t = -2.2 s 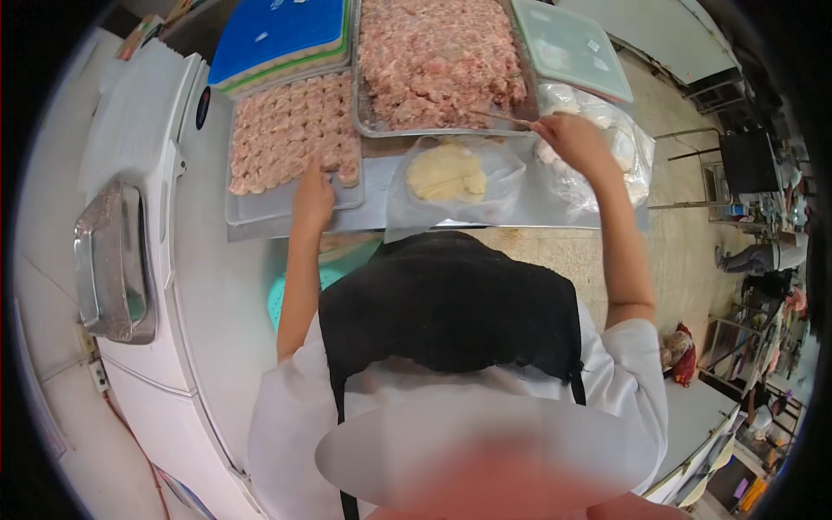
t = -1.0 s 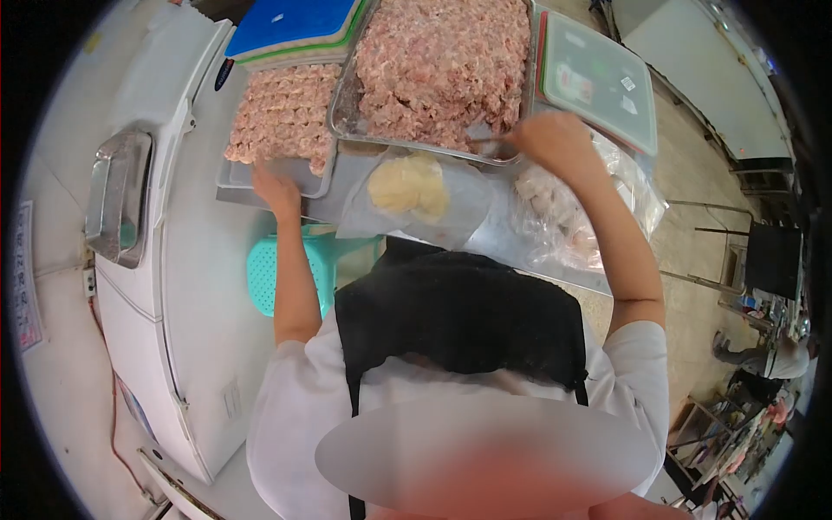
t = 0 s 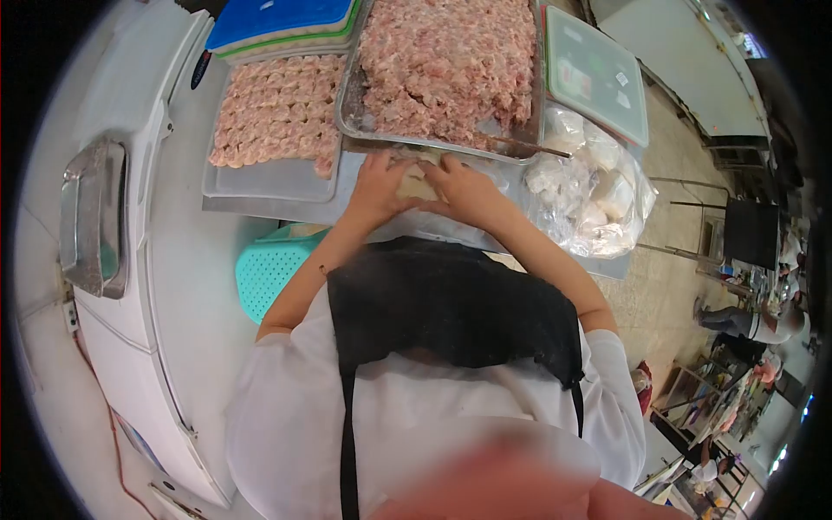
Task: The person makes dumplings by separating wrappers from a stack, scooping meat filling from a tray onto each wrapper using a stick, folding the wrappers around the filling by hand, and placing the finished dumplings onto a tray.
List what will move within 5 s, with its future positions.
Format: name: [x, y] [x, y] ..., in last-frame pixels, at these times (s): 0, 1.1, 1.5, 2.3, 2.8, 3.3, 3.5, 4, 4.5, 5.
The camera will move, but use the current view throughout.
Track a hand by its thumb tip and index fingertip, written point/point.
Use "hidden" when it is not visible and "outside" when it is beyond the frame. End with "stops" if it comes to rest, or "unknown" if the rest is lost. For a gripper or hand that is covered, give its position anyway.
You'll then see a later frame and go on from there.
stack of round wrappers: [419, 185] [476, 158] [468, 128] [384, 166] [465, 207] [465, 219] [470, 217] [426, 216] stops
stack of round wrappers: hidden hidden hidden hidden hidden [415, 172] [407, 166] [367, 150] [409, 126] [427, 131]
left hand: [416, 198]/[413, 160] [450, 167]/[468, 150] [383, 104]/[467, 122] [365, 95]/[446, 102] [431, 200]/[435, 177] [423, 208]/[434, 179] [407, 183]/[415, 159] [350, 160]/[338, 124] [388, 132]/[389, 86] [406, 134]/[410, 90]
right hand: [434, 198]/[428, 174] [483, 153]/[478, 130] [467, 143]/[463, 121] [404, 176]/[390, 160] [449, 184]/[445, 176] [452, 203]/[449, 189] [458, 202]/[455, 187] [428, 186]/[424, 174] [437, 187]/[433, 180] [459, 137]/[439, 121]

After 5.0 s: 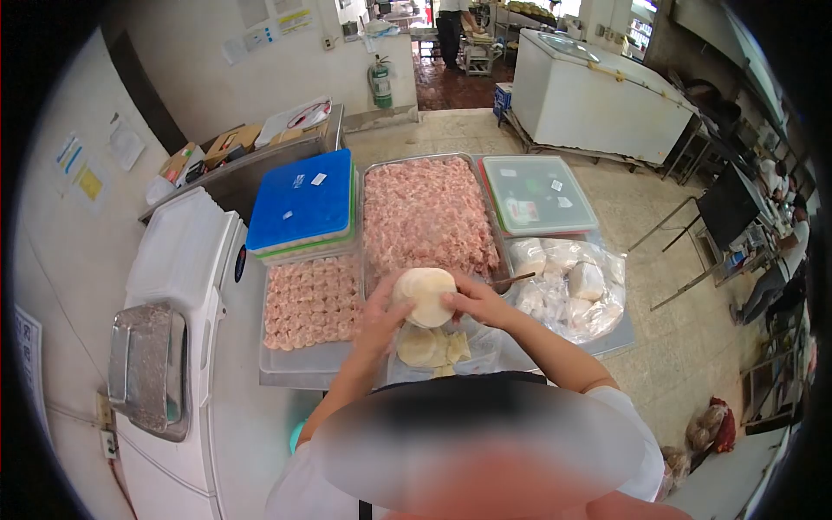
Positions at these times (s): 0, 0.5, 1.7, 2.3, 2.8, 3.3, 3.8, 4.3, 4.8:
stack of round wrappers: [425, 296] [430, 297] [432, 274] [410, 331] [447, 281] [422, 279] [438, 272] [424, 262] [414, 315]
left hand: [412, 302]/[407, 272] [383, 264]/[440, 256] [367, 266]/[425, 253] [391, 268]/[447, 260] [403, 258]/[446, 248] [377, 266]/[422, 250] [404, 260]/[445, 257] [388, 262]/[432, 254] [383, 263]/[437, 256]
right hand: [443, 293]/[430, 288] [430, 288]/[422, 278] [433, 279]/[415, 262] [416, 306]/[407, 290] [436, 274]/[433, 261] [430, 277]/[431, 246] [438, 266]/[437, 250] [429, 280]/[417, 264] [422, 304]/[403, 285]

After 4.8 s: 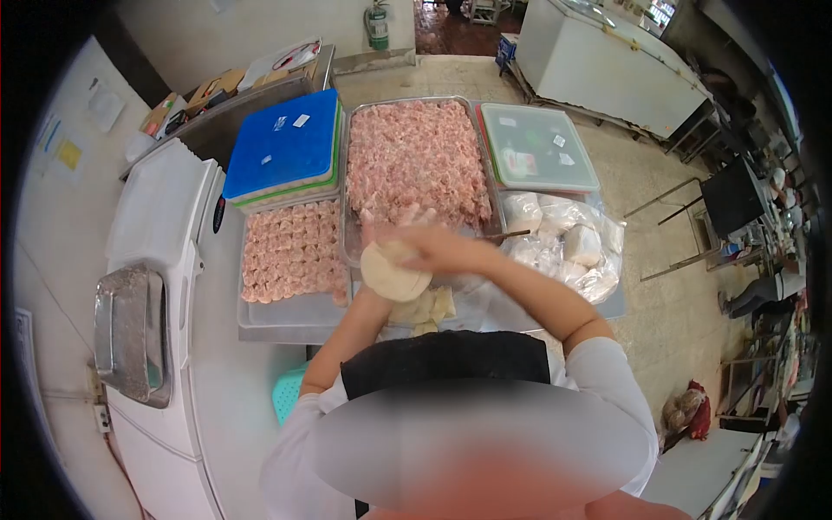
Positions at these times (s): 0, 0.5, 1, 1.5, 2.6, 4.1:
stack of round wrappers: [395, 270] [431, 218] [386, 277] [382, 281] [394, 298] [418, 294]
left hand: [364, 212]/[424, 206] [360, 218]/[427, 207] [355, 218]/[419, 204] [367, 219]/[424, 207] [378, 227]/[440, 217] [388, 287]/[383, 281]
right hand: [405, 259]/[384, 237] [423, 222]/[418, 213] [410, 265]/[383, 256] [405, 270]/[384, 261] [409, 298]/[392, 287] [453, 292]/[448, 281]

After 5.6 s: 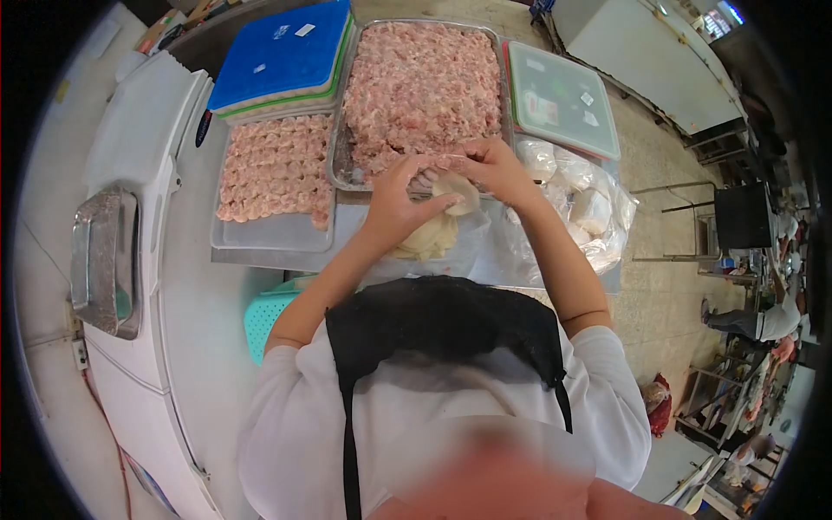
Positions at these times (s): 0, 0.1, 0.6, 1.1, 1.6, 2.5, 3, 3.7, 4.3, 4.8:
metal spreading stick: [515, 182] [515, 182] [515, 182] [515, 182] [489, 172] [436, 177] [434, 114] [444, 136] [509, 147] [505, 139]
round dumpling wrapper: [455, 192] [449, 178] [416, 164] [410, 163] [370, 169] [330, 154] [382, 117] [395, 124] [432, 142] [412, 139]
left hand: [444, 191]/[439, 170] [434, 175]/[429, 161] [387, 152]/[417, 144] [390, 158]/[397, 145] [360, 175]/[362, 157] [307, 149]/[316, 137] [360, 103]/[375, 94] [353, 97]/[383, 88] [459, 160]/[463, 130] [430, 150]/[422, 127]
right hand: [449, 165]/[447, 171] [443, 158]/[440, 162] [431, 162]/[429, 153] [443, 157]/[439, 166] [491, 188]/[495, 185] [443, 181]/[455, 184] [459, 133]/[461, 149] [488, 163]/[478, 145] [523, 168]/[512, 160] [518, 151]/[509, 143]

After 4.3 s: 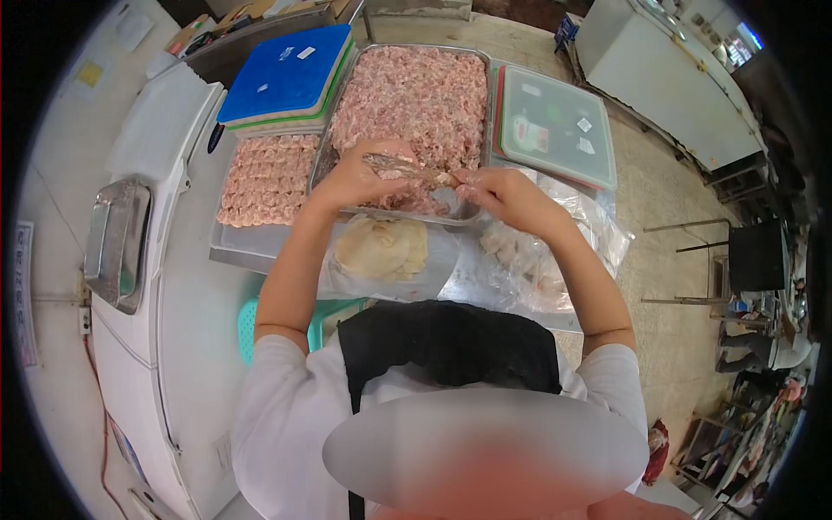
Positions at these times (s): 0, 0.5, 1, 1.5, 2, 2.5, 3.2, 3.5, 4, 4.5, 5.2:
metal spreading stick: [416, 170] [448, 163] [394, 186] [342, 201] [341, 199] [384, 192] [454, 188] [434, 206] [427, 197] [386, 183] [392, 181]
round dumpling wrapper: [386, 166] [372, 163] [367, 174] [254, 205] [277, 246] [298, 243] stops
round dumpling wrapper: hidden hidden hidden hidden hidden hidden hidden [364, 233] [360, 224] [369, 195] [367, 207]
left hand: [406, 185]/[415, 155] [384, 174]/[381, 152] [380, 190]/[382, 160] [267, 223]/[267, 192] [278, 255]/[274, 216] [287, 248]/[292, 214] [386, 242]/[394, 233] [366, 240]/[351, 238] [348, 216]/[353, 219] [352, 188]/[369, 189] [360, 211]/[360, 195]
right hand: [468, 193]/[462, 184] [479, 177]/[474, 168] [449, 203]/[444, 185] [363, 218]/[370, 200] [358, 242]/[367, 227] [401, 223]/[408, 215] [477, 187]/[487, 190] [456, 208]/[465, 212] [442, 202]/[451, 212] [386, 201]/[388, 195] [391, 206]/[395, 200]

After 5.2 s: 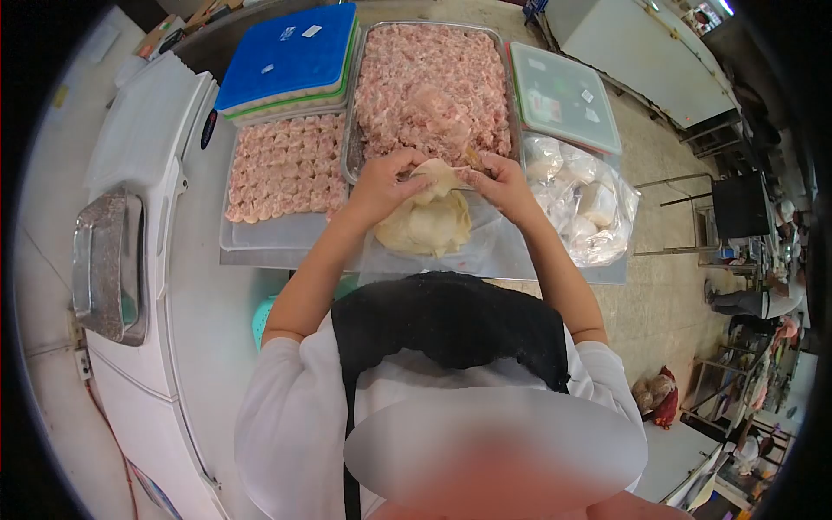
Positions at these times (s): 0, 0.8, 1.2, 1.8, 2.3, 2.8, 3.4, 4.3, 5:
metal spreading stick: [465, 149] [455, 142] [431, 154] [459, 137] [468, 149] [501, 151] [425, 152] [394, 162] [439, 172]
round dumpling wrapper: [434, 178] [384, 149] [380, 135] [405, 125] [447, 147] [419, 148] [377, 150] [329, 169] [303, 218]
left hand: [430, 182]/[427, 165] [388, 149]/[387, 139] [354, 123]/[379, 111] [374, 106]/[397, 100] [471, 165]/[467, 140] [434, 168]/[423, 126] [392, 174]/[392, 143] [347, 197]/[350, 167] [308, 233]/[303, 202]
right hand: [461, 175]/[460, 170] [458, 159]/[450, 157] [467, 177]/[465, 164] [507, 155]/[501, 148] [516, 162]/[508, 157] [532, 153]/[529, 145] [465, 170]/[454, 153] [450, 181]/[444, 164] [461, 215]/[457, 204]

